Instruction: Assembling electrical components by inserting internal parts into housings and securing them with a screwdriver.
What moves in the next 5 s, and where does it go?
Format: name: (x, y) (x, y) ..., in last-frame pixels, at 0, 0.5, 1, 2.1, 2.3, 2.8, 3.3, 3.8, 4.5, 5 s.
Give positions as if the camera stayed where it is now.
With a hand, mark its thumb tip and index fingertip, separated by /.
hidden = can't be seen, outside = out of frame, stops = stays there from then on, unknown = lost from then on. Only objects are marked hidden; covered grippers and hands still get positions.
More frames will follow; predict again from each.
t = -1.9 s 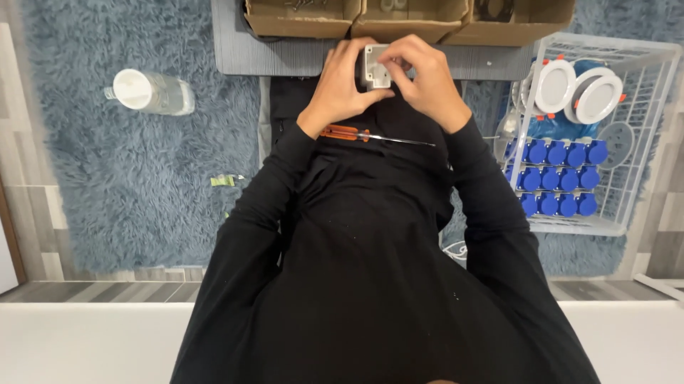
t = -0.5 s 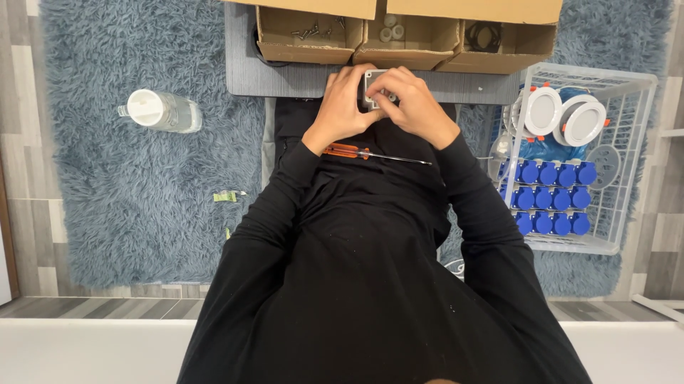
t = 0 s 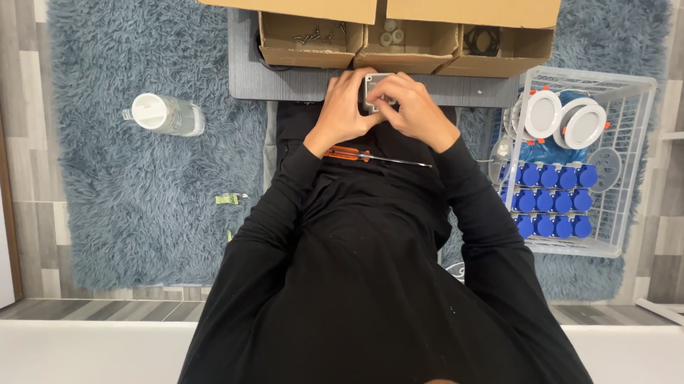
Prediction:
white square plastic housing: (377, 92) (376, 93) (376, 92) (375, 92) (373, 91) (374, 92) (371, 100) (381, 104) (388, 118) (388, 126)
left hand: (385, 114)/(375, 74) (386, 118)/(376, 74) (385, 118)/(376, 73) (382, 118)/(377, 73) (383, 118)/(377, 73) (383, 119)/(377, 73) (387, 120)/(378, 72) (380, 105)/(384, 80) (465, 328)/(543, 352) (506, 375)/outside
right hand: (379, 102)/(372, 98) (378, 99)/(372, 101) (375, 98)/(370, 98) (375, 104)/(376, 103) (373, 103)/(374, 102) (375, 104)/(377, 104) (409, 91)/(403, 89) (408, 94)/(402, 92) (396, 126)/(400, 91) (396, 135)/(398, 99)

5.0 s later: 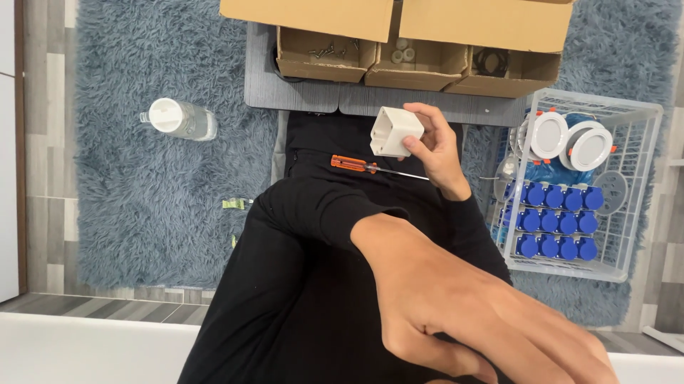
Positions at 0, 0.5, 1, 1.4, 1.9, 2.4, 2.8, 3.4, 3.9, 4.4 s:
white square plastic housing: (397, 132) (396, 133) (409, 131) (436, 121) (420, 135) (409, 134) (408, 129) (406, 138) (408, 131) (402, 133)
left hand: (504, 370)/outside outside (502, 373)/(505, 368) (437, 196)/(437, 190) (401, 130)/(401, 95) (405, 149)/(403, 102) (408, 154)/(407, 102) (393, 142)/(403, 110) (404, 158)/(404, 109) (393, 139)/(398, 101)
right hand: (404, 141)/(408, 107) (404, 139)/(407, 106) (417, 141)/(422, 102) (435, 144)/(455, 92) (410, 159)/(437, 112) (402, 173)/(421, 122) (419, 148)/(431, 98) (406, 156)/(423, 115) (415, 147)/(426, 101) (401, 159)/(421, 112)

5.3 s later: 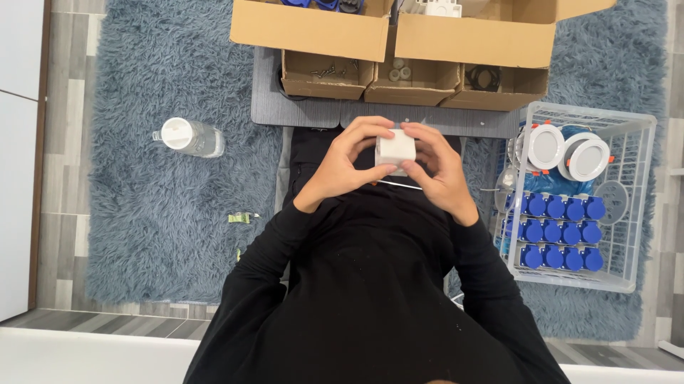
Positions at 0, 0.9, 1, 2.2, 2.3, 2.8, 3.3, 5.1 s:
left hand: (396, 169)/(396, 133) (381, 150)/(390, 125) (377, 146)/(391, 130) (393, 171)/(397, 133) (393, 173)/(398, 136) (388, 163)/(393, 126) (391, 168)/(391, 125) (376, 154)/(379, 126)
right hand: (403, 162)/(406, 129) (392, 172)/(405, 134) (394, 169)/(403, 139) (403, 170)/(415, 119) (416, 156)/(417, 118) (400, 175)/(409, 132) (401, 167)/(406, 131) unknown

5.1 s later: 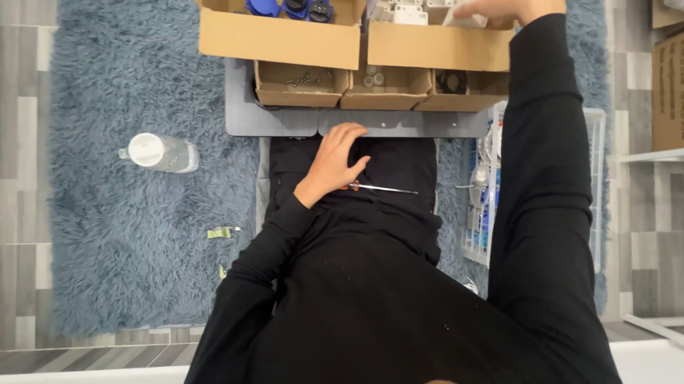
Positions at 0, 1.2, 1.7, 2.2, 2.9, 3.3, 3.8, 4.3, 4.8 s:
white socket with blue cap: (519, 253) (519, 253) (519, 253) (519, 253) (519, 253) (513, 257) (574, 219) (377, 155) (347, 134)
left hand: (365, 159)/(366, 132) (365, 159)/(367, 139) (364, 159)/(366, 140) (365, 160)/(368, 143) (365, 162)/(367, 146) (367, 160)/(369, 145) (370, 160)/(370, 142) (373, 165)/(371, 132) (347, 144)/(342, 115)

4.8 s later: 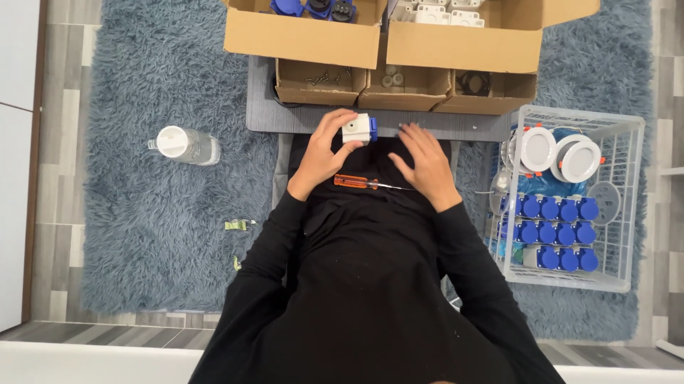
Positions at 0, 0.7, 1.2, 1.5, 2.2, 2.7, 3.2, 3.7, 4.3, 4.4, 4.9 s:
white socket with blue cap: (359, 129) (364, 127) (363, 126) (357, 105) (363, 123) (366, 124) stops
left hand: (362, 142)/(358, 114) (365, 135)/(367, 112) (358, 126)/(364, 110) (352, 110)/(357, 95) (359, 122)/(365, 111) (368, 124)/(363, 115) (370, 121)/(369, 109) (371, 122)/(361, 117) (366, 129)/(368, 115) (364, 127)/(367, 115) (376, 125)/(353, 123)
right hand: (390, 153)/(400, 130) (393, 154)/(401, 126) (412, 151)/(418, 125) (413, 132)/(417, 111) (419, 146)/(429, 123) (372, 145)/(380, 115) (362, 140)/(375, 110) stops

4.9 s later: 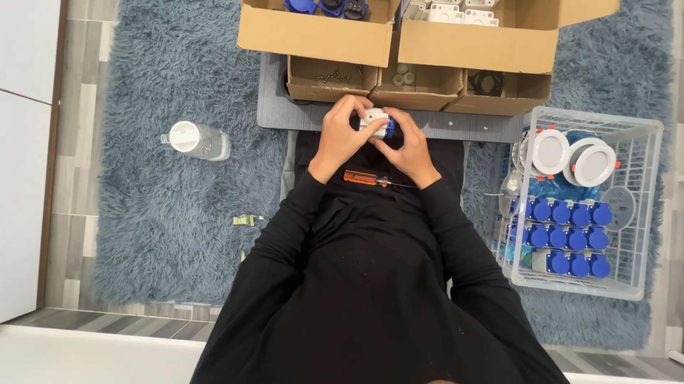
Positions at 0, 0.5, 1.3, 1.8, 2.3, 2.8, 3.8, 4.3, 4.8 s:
white socket with blue cap: (376, 124) (379, 124) (380, 126) (389, 135) (364, 122) (369, 125) (373, 123) stops
orange-handled screwdriver: (376, 180) (376, 180) (376, 180) (376, 180) (376, 180) (376, 180) (376, 180) (376, 180) (364, 174)
left hand: (386, 120)/(363, 118) (377, 122)/(372, 116) (380, 117)/(386, 111) (430, 93)/(423, 94) (557, 310)/(558, 351) (535, 347)/(483, 358) (386, 132)/(385, 113) stops
right hand: (371, 138)/(385, 110) (372, 139)/(386, 110) (373, 140)/(386, 112) (372, 141)/(388, 114) (360, 138)/(374, 107) (366, 142)/(379, 111) (413, 197)/(416, 176) (395, 189)/(392, 179) (365, 184)/(363, 171)

